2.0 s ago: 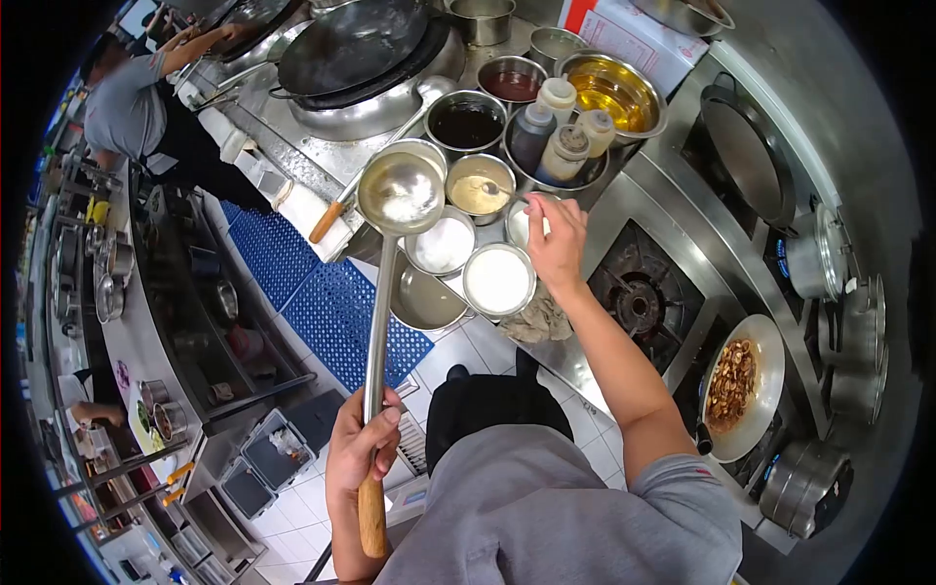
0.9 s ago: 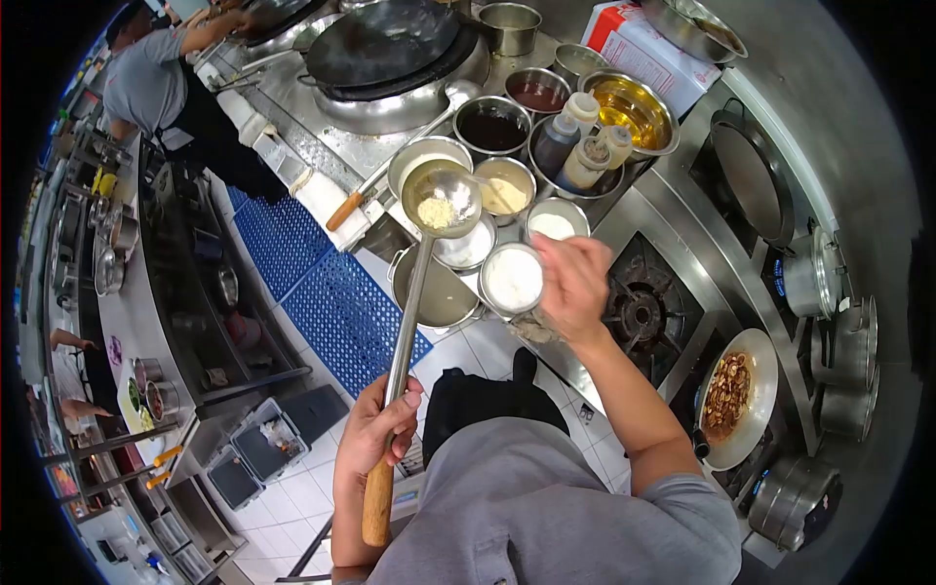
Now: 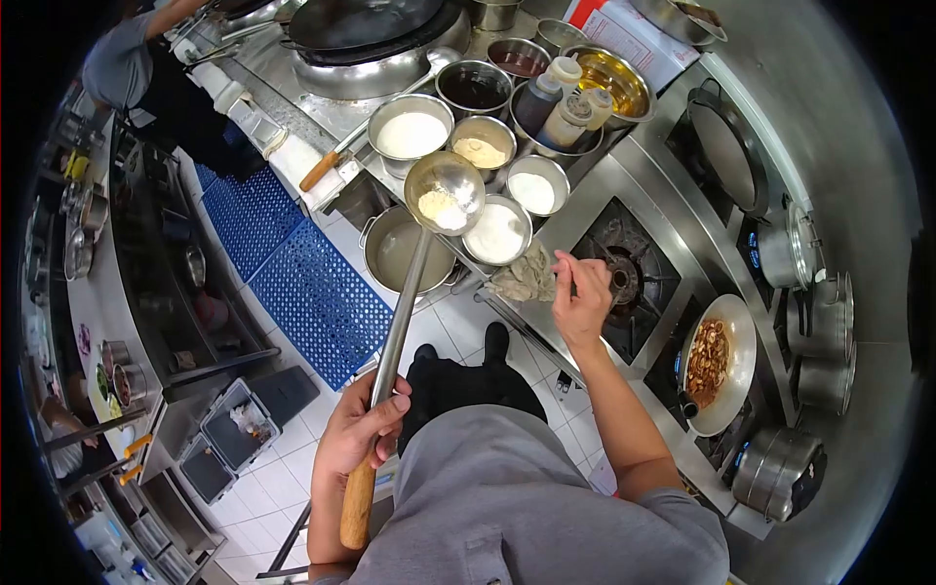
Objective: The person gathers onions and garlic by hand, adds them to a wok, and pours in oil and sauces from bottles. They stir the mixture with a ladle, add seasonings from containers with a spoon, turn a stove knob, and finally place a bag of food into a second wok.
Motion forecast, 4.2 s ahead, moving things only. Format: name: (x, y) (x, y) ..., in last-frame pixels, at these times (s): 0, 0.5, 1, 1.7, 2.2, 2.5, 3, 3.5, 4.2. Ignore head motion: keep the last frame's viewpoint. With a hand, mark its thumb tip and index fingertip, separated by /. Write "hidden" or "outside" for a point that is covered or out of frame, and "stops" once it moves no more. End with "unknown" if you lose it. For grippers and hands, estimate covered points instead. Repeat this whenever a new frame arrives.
steel ladle with wooden handle: (405, 304) (417, 304) (426, 293) (456, 274) (446, 264) (442, 266) (714, 393) (723, 429) (722, 418)
small metal spoon: (529, 265) (549, 211) (534, 241) (542, 195) (552, 200) (545, 195) (547, 203) stops
left hand: (406, 397)/(405, 392) (421, 399)/(419, 394) (430, 396)/(427, 389) (460, 376)/(451, 372) (451, 338)/(444, 346) (430, 343)/(438, 355) (692, 448)/(678, 457) (690, 458)/(684, 456) (567, 163)/(546, 150)
right hand: (564, 263)/(561, 252) (586, 241)/(580, 227) (577, 248)/(566, 247) (580, 204)/(572, 201) (606, 202)/(598, 193) (567, 215)/(571, 209) (663, 484)/(633, 481) (684, 493)/(694, 486) (684, 478)/(687, 479)

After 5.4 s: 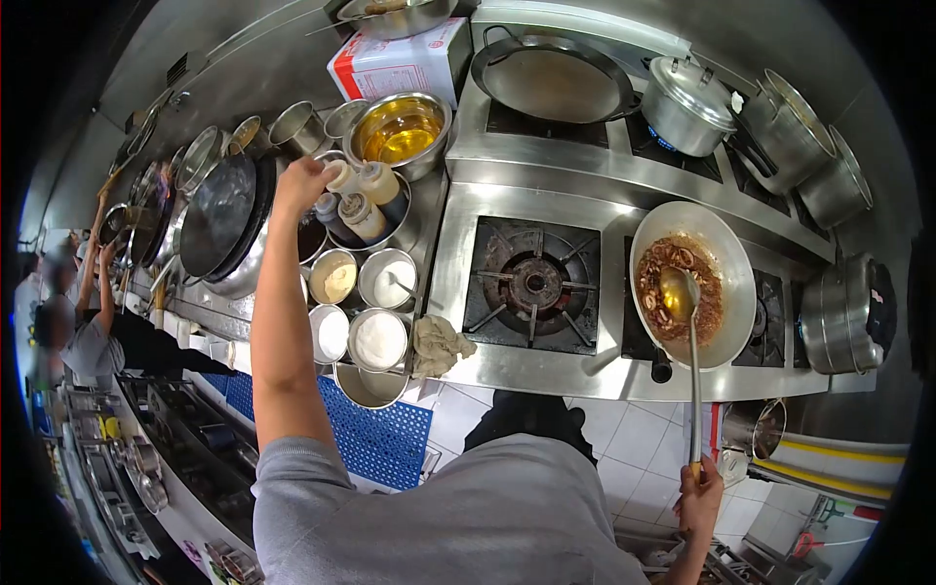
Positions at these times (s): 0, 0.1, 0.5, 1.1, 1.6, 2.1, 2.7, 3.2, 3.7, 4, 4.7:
steel ladle with wooden handle: (695, 366) (708, 363) (717, 375) (704, 359) (711, 333) (728, 358) (747, 375) (738, 390) (722, 356) (751, 371) (712, 357)
squeeze bottle of dark sauce: (363, 218) (363, 218) (363, 218) (376, 184) (370, 143) (488, 158) (614, 270) (633, 269) (631, 251) (628, 249) (641, 258)
left hand: (337, 169)/(319, 167) (334, 173)/(317, 173) (349, 172)/(331, 172) (386, 190)/(373, 165) (358, 123)/(336, 101) (495, 107)/(485, 82) (652, 308)/(649, 275) (670, 285)/(668, 275) (669, 269)/(665, 256) (670, 269)/(666, 254) (668, 290)/(658, 260)
right hand: (687, 468)/(694, 455) (693, 464)/(702, 450) (692, 446)/(690, 449) (691, 458)/(706, 440) (691, 418)/(691, 413) (704, 440)/(708, 430) (722, 444)/(726, 436) (734, 472)/(731, 471) (716, 444)/(713, 440) (724, 450)/(729, 444) (700, 431)/(694, 427)

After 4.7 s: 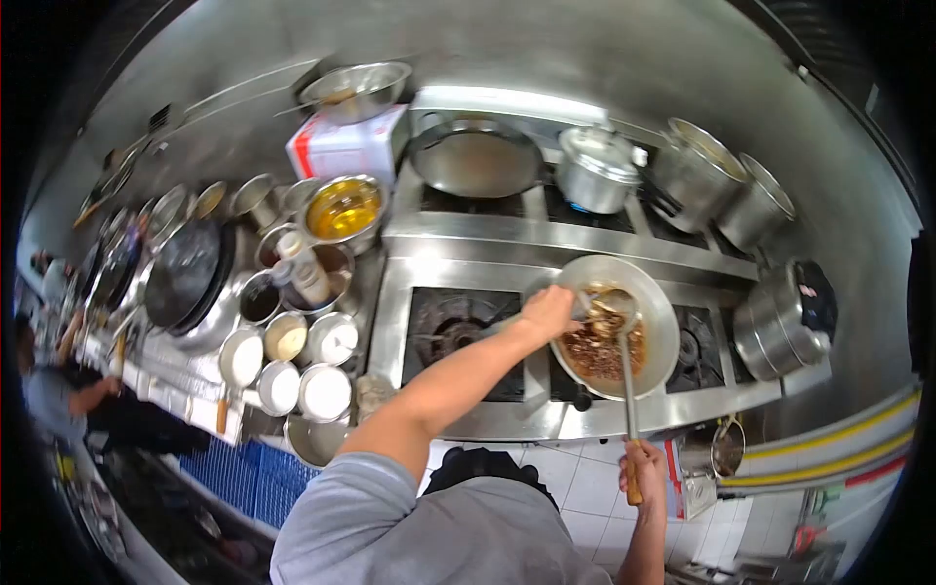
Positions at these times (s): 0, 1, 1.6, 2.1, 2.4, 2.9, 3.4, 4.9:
steel ladle with wooden handle: (627, 377) (628, 396) (621, 382) (675, 391) (677, 403) (677, 373) (670, 403) (676, 386)
squeeze bottle of dark sauce: (547, 303) (323, 233) (324, 257) stops
left hand: (575, 326)/(564, 303) (331, 215)/(305, 201) (331, 242)/(315, 229) (580, 380)/(593, 412) (617, 383)/(625, 392) (616, 402)/(635, 416) (612, 413)/(632, 431) (570, 433)/(557, 434)
right hand: (630, 444)/(623, 443) (634, 455)/(618, 449) (634, 462)/(643, 444) (678, 460)/(678, 459) (697, 451)/(680, 455) (687, 437)/(689, 427) (712, 476)/(711, 456) (702, 414)/(698, 404)

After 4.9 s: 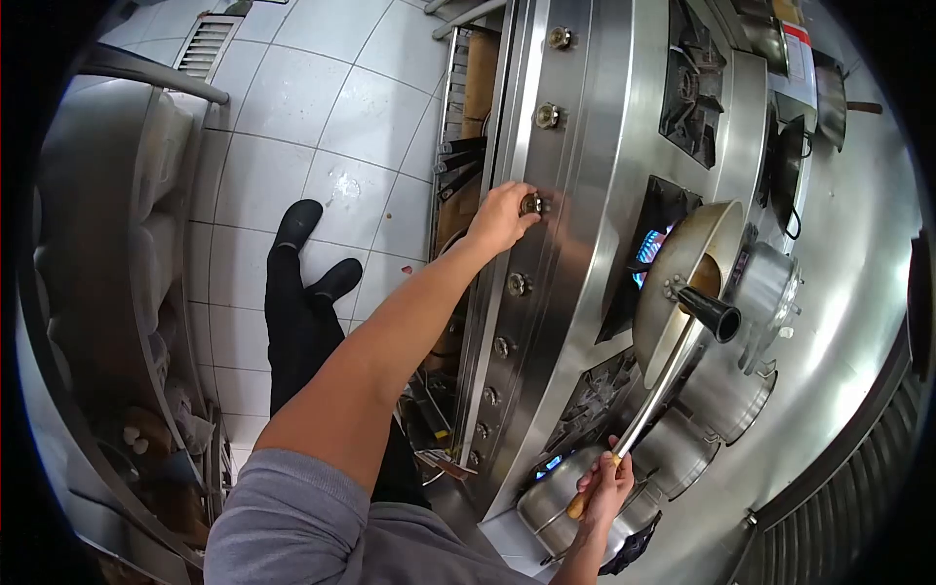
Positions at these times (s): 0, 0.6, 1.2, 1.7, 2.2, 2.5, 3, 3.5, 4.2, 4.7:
steel ladle with wooden handle: (654, 395) (656, 381) (656, 382) (668, 391) (689, 364) (676, 400) (693, 413) (696, 444) (692, 393) (666, 404)
left hand: (534, 216)/(533, 191) (534, 216)/(534, 190) (534, 215)/(533, 191) (543, 217)/(541, 188) (536, 218)/(537, 195) (534, 217)/(536, 205) (580, 250)/(592, 214) (744, 385)/(771, 380) (787, 581)/(773, 561) unknown
right hand: (609, 451)/(612, 438) (605, 447)/(607, 435) (602, 444)/(603, 433) (615, 464)/(609, 453) (634, 451)/(626, 436) (615, 484)/(611, 474) (644, 495)/(636, 482) (634, 531)/(634, 516) (641, 464)/(636, 457) (619, 500)/(616, 489)

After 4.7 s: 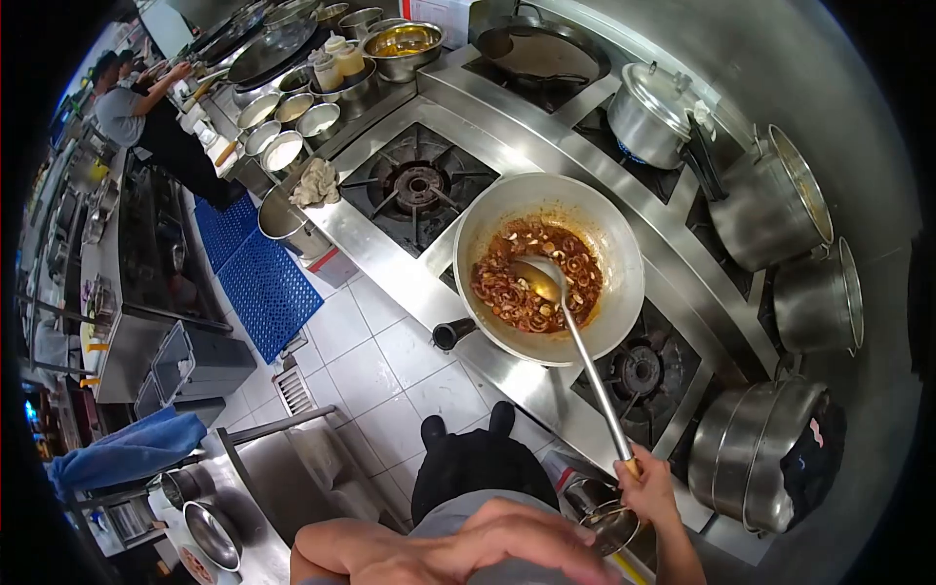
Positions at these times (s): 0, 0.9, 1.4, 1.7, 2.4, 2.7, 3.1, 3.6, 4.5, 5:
steel ladle with wooden handle: (588, 363) (597, 371) (589, 368) (603, 329) (559, 394) (581, 354) (543, 386) (598, 362) (586, 335) (586, 335)
left hand: outside (513, 337)/(535, 291) (518, 323)/(533, 277) (494, 553)/(554, 501) (299, 487)/(291, 458) (344, 452)/(329, 438) (361, 501)/(343, 488) (290, 544)/(262, 531) (124, 437)/(132, 442) (127, 420)/(138, 423)
right hand: (618, 465)/(618, 457) (598, 481)/(595, 469) (603, 490)/(598, 477) (598, 429)/(606, 416) (568, 495)/(577, 485) (573, 430)/(583, 424) (557, 436)/(527, 434) (602, 448)/(608, 437) (532, 413)/(572, 397) (277, 193)/(289, 182)

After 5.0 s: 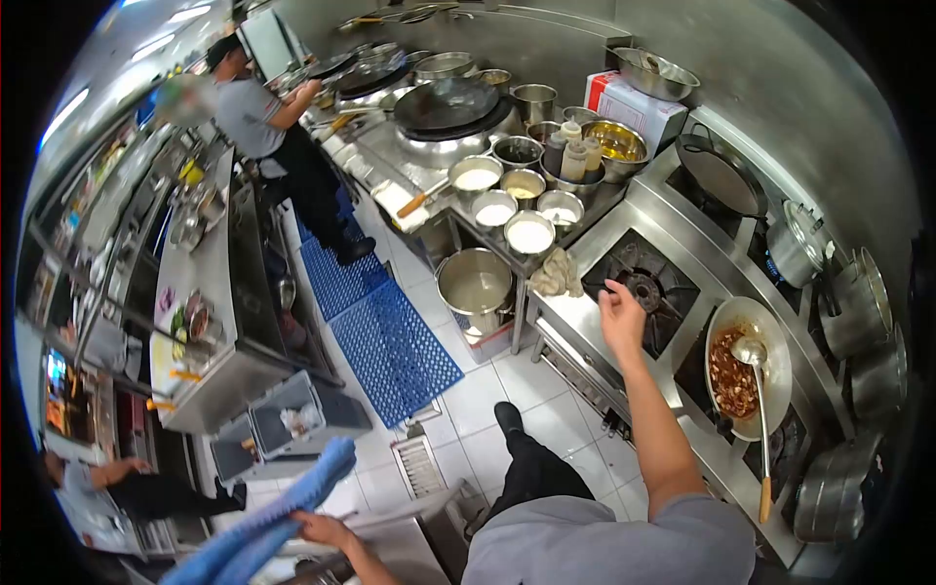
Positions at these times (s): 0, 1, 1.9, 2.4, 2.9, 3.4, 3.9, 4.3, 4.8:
small metal spoon: (565, 219) (549, 226) (668, 248) (705, 293) (539, 223) (540, 225) (654, 248) (756, 344) (656, 252)
left hand: (287, 510)/(294, 508) (384, 355)/(378, 356) (402, 367)/(395, 370) (432, 357)/(427, 361) (379, 371)/(379, 372) (383, 354)/(381, 358) (409, 361)/(403, 368) (456, 346)/(449, 350) (425, 363)/(420, 364)
right hand: (604, 294)/(609, 285) (567, 244)/(564, 246) (693, 297)/(687, 290) (719, 332)/(717, 330) (555, 241)/(553, 243) (573, 248)/(565, 247) (683, 293)/(676, 287) (768, 390)/(764, 383) (680, 292)/(676, 290)

